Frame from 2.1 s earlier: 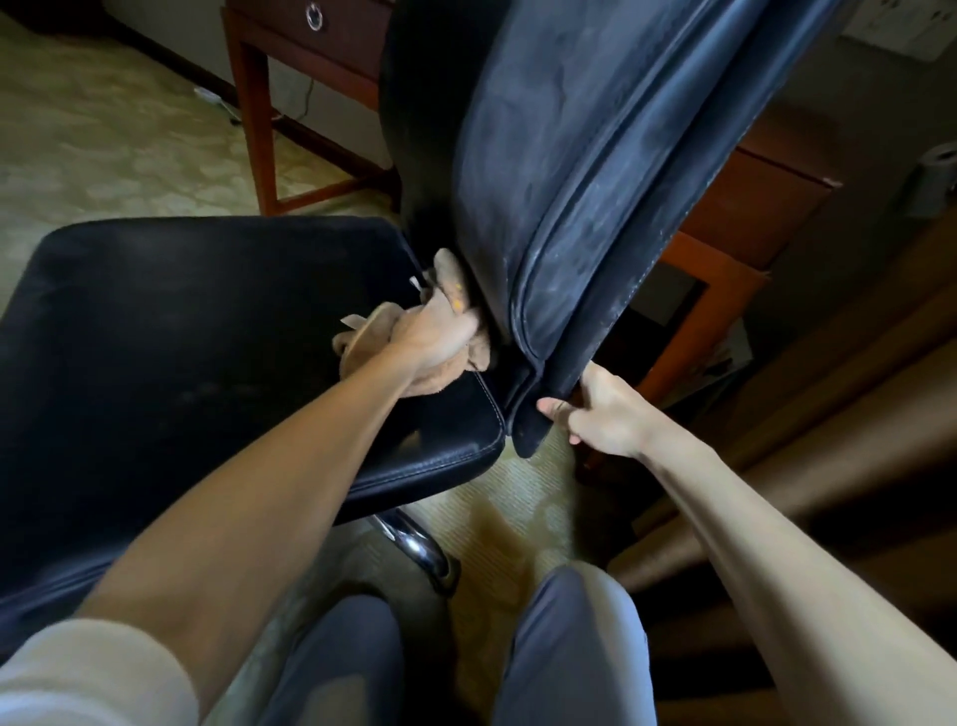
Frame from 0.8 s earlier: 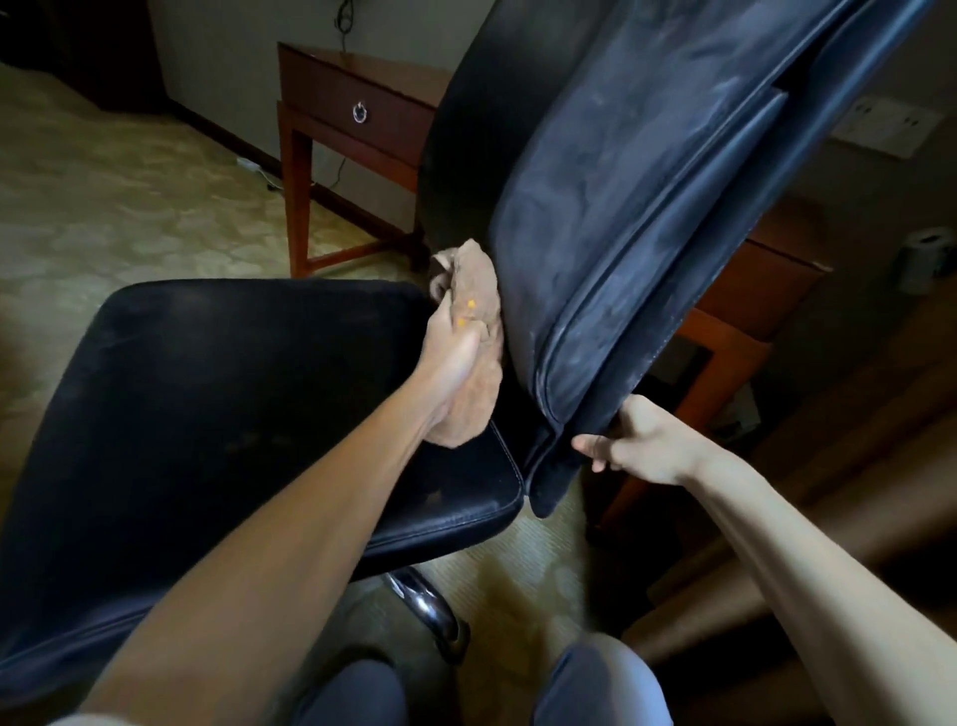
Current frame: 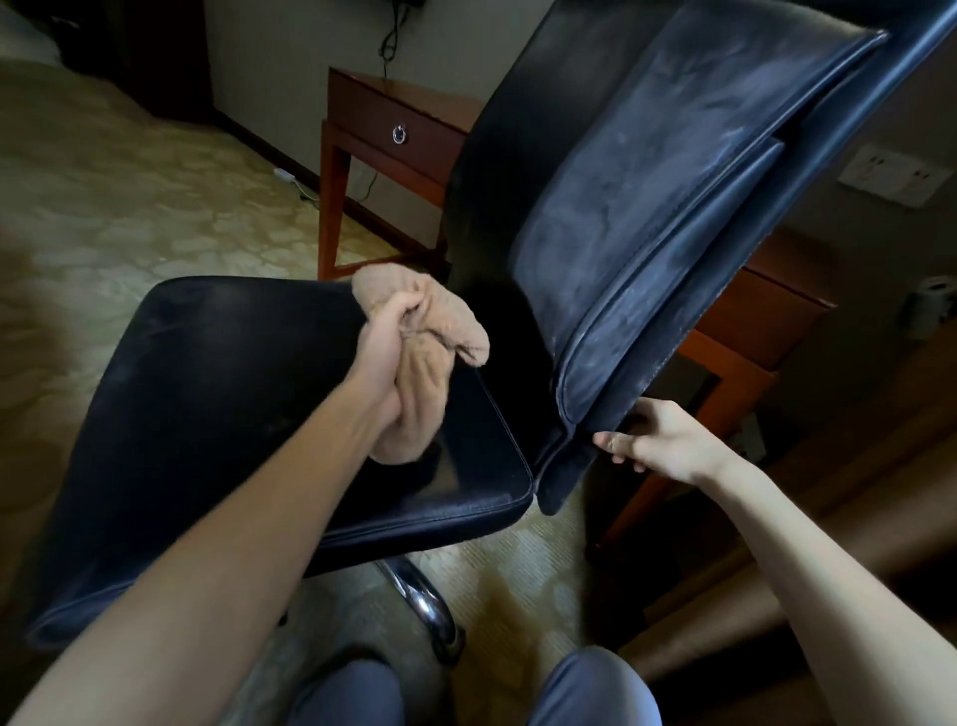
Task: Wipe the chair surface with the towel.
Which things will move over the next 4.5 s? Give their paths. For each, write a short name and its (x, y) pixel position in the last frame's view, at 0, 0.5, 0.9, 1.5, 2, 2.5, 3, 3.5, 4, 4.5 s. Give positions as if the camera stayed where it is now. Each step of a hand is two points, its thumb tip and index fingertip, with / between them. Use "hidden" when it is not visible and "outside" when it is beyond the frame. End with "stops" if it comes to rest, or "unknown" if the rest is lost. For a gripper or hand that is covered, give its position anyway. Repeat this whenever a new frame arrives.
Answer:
tan towel: (419, 352) (500, 310) (520, 404) (500, 252) (574, 326) (477, 261) (537, 312) (567, 195) (563, 247) (612, 153)
black leather swivel chair: (471, 367) (486, 357) (483, 364) (487, 338) (497, 339) (492, 340) (504, 342) (516, 333) (517, 339) (534, 313)
left hand: (423, 301)/(441, 312) (521, 279)/(515, 259) (541, 386)/(547, 346) (541, 214)/(523, 192) (613, 315)/(567, 255) (505, 207)/(479, 193) (584, 251)/(557, 214) (630, 145)/(596, 124) (601, 173)/(573, 143) (673, 113)/(653, 90)
right hand: (594, 440)/(601, 430) (596, 419)/(598, 401) (598, 417)/(606, 403) (652, 340)/(681, 285) (659, 333)/(695, 290) (651, 339)/(690, 299) (651, 336)/(690, 292) (664, 316)/(677, 298) (669, 311)/(682, 284) (740, 224)/(765, 187)

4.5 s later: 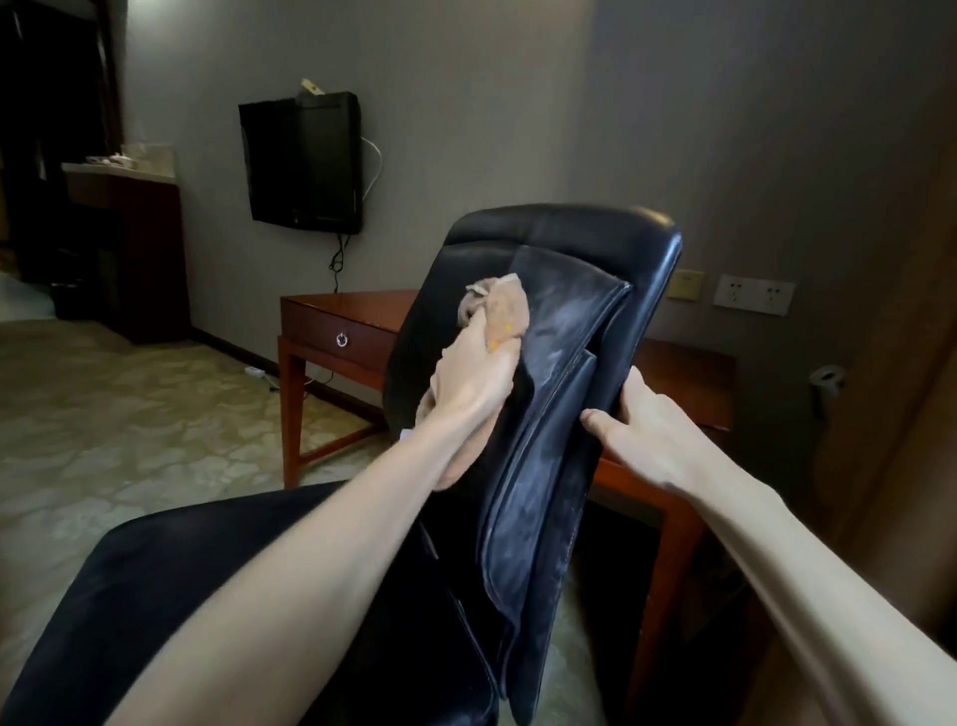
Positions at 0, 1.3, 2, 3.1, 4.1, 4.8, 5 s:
tan towel: (481, 367) (532, 379) (488, 316) (505, 297) (510, 289) (531, 376) (527, 369)
black leather swivel chair: (441, 516) (447, 515) (457, 491) (458, 480) (463, 479) (458, 507) (448, 511)
left hand: (514, 337)/(502, 316) (558, 362)/(549, 312) (518, 269)/(513, 253) (535, 249)/(533, 235) (548, 252)/(545, 219) (548, 439)/(569, 407) (550, 350)/(548, 287)
right hand: (587, 411)/(603, 373) (607, 365)/(616, 329) (614, 332)/(621, 307) (612, 331)/(619, 290) (606, 331)/(606, 293) (615, 370)/(609, 296) (614, 374)/(605, 291)

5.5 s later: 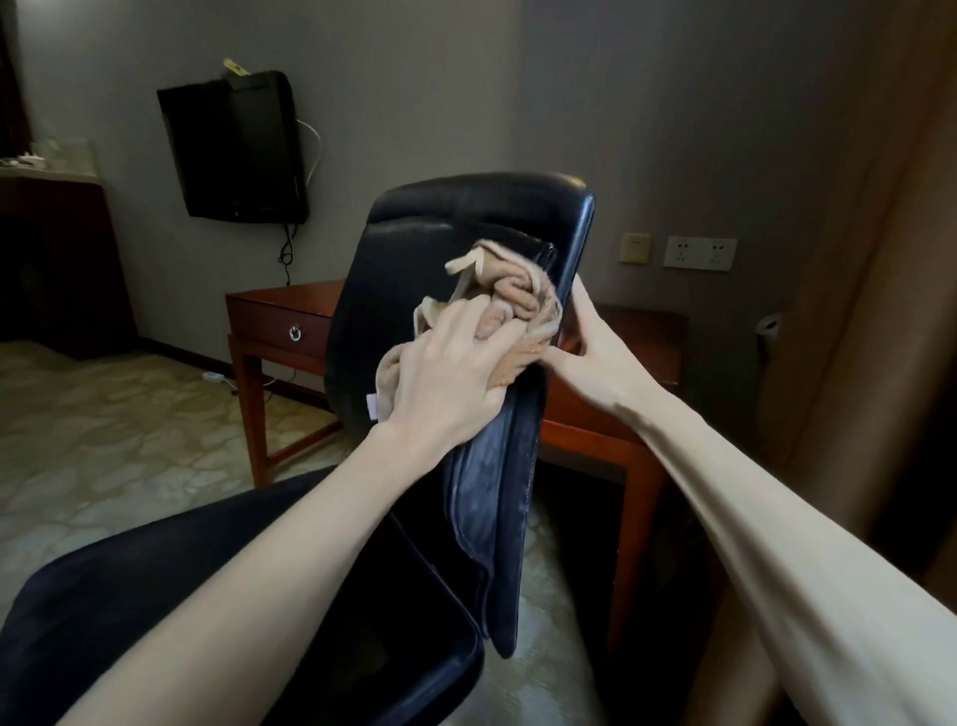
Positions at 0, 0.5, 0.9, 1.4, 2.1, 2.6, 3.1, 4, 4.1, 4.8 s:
tan towel: (478, 322) (428, 519) (409, 517) (467, 395) (414, 514) (448, 404) (417, 608) (451, 380) (450, 401) (346, 436)
black leather swivel chair: (404, 494) (384, 498) (386, 516) (398, 530) (398, 574) (409, 575) (402, 562) (407, 563) (405, 570) (404, 582)
left hand: (489, 377)/(509, 330) (450, 570)/(462, 528) (391, 504)/(390, 441) (495, 427)/(504, 377) (402, 518)/(411, 427) (465, 468)/(482, 407) (435, 670)/(437, 636) (490, 380)/(489, 361) (510, 402)/(494, 392) (316, 414)/(248, 330)
right hand: (528, 344)/(555, 256) (540, 334)/(560, 263) (538, 338)/(560, 282) (539, 348)/(566, 300) (535, 357)/(569, 306) (538, 360)/(567, 315) (539, 357)/(567, 311) (548, 357)/(542, 348) (558, 359)/(544, 352) (543, 361)/(543, 344)

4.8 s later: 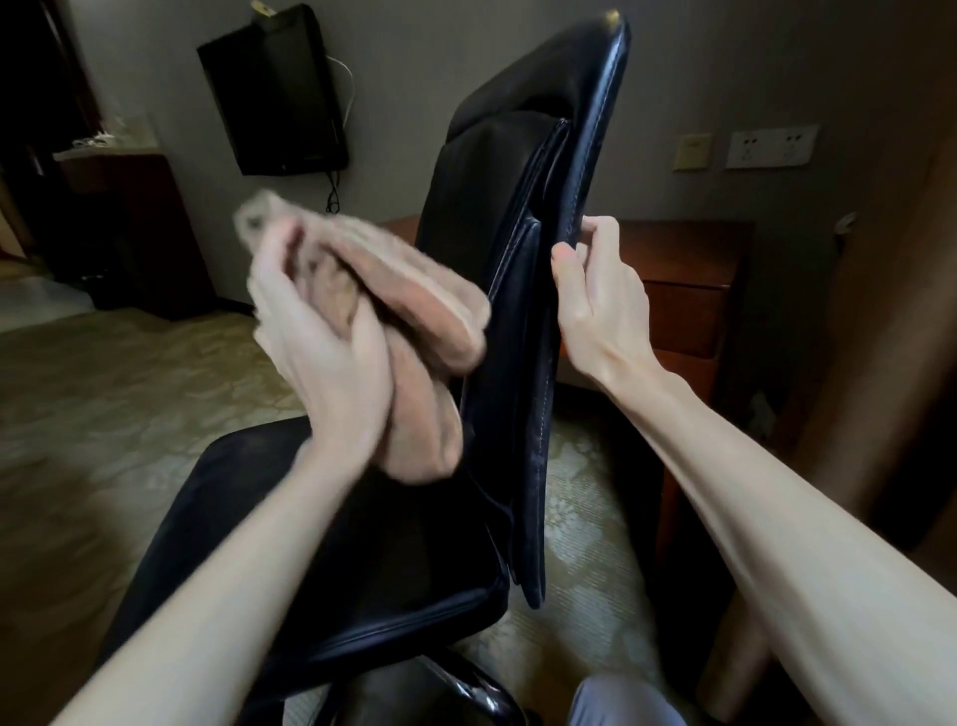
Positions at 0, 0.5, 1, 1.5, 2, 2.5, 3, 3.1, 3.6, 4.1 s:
tan towel: (381, 322) (463, 308) (457, 416) (421, 511) (475, 547) (494, 389) (508, 507) (489, 561) (529, 445) (516, 558)
black leather swivel chair: (446, 457) (453, 449) (449, 438) (458, 446) (453, 456) (450, 452) (457, 436) (457, 436) (454, 445) (459, 450)
left hand: (352, 302)/(284, 224) (528, 318)/(516, 293) (506, 437)/(504, 433) (441, 526)/(460, 492) (501, 552)/(500, 531) (494, 333)/(488, 298) (551, 512)/(555, 451) (531, 575)/(541, 504) (552, 418)/(527, 343) (561, 580)/(510, 502)
right hand: (565, 245)/(568, 233) (565, 243)/(567, 236) (557, 251)/(573, 253) (548, 256)/(571, 236) (556, 261)/(576, 241) (557, 240)/(567, 240) (572, 213)/(599, 260) (575, 213)/(600, 259) (572, 215)/(587, 254) (578, 220)/(589, 264)

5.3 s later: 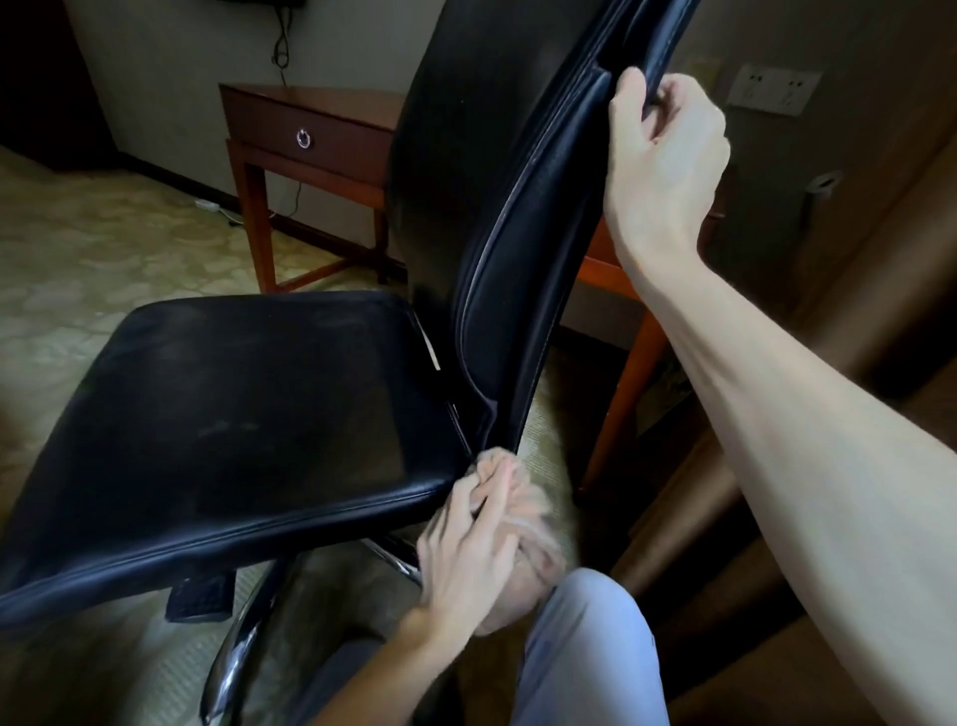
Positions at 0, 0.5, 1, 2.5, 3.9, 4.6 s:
tan towel: hidden (480, 321) (426, 311) (310, 64) (254, 254) (120, 304)
black leather swivel chair: hidden (426, 348) (427, 342) (398, 293) (332, 278) (303, 282)

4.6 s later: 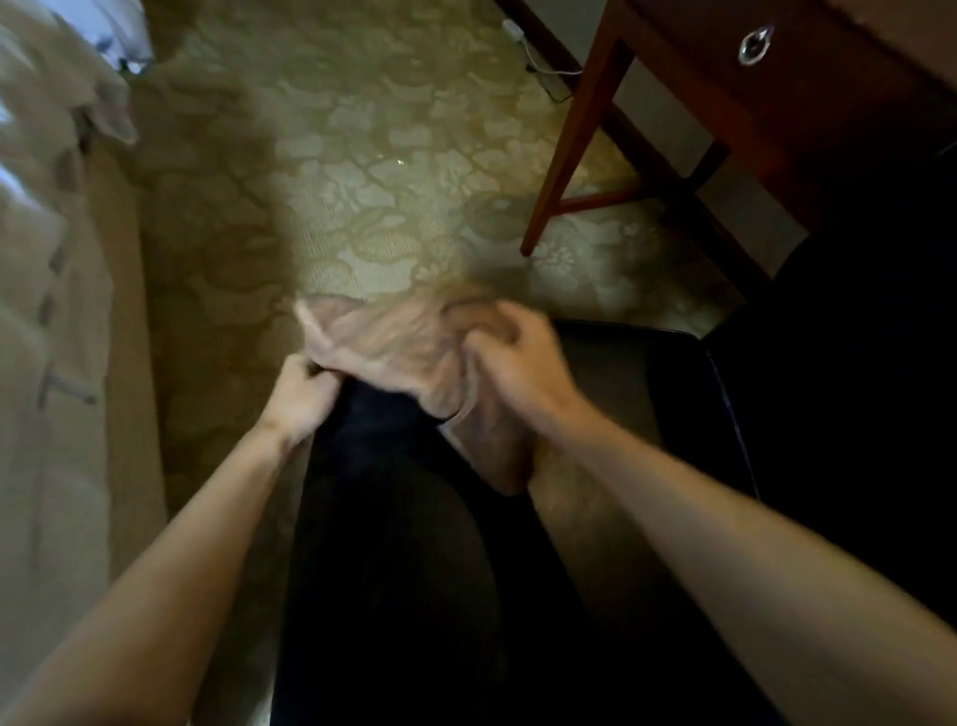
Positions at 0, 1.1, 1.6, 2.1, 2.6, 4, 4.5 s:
tan towel: (434, 367) (310, 432) (278, 474) (245, 520) (345, 678) (698, 626) outside
black leather swivel chair: (718, 509) (634, 613) (609, 606) (584, 599) (676, 627) outside outside
left hand: (350, 361)/(364, 351) (149, 573)/(254, 542) unknown
right hand: (466, 339)/(457, 326) (279, 424)/(252, 365) unknown

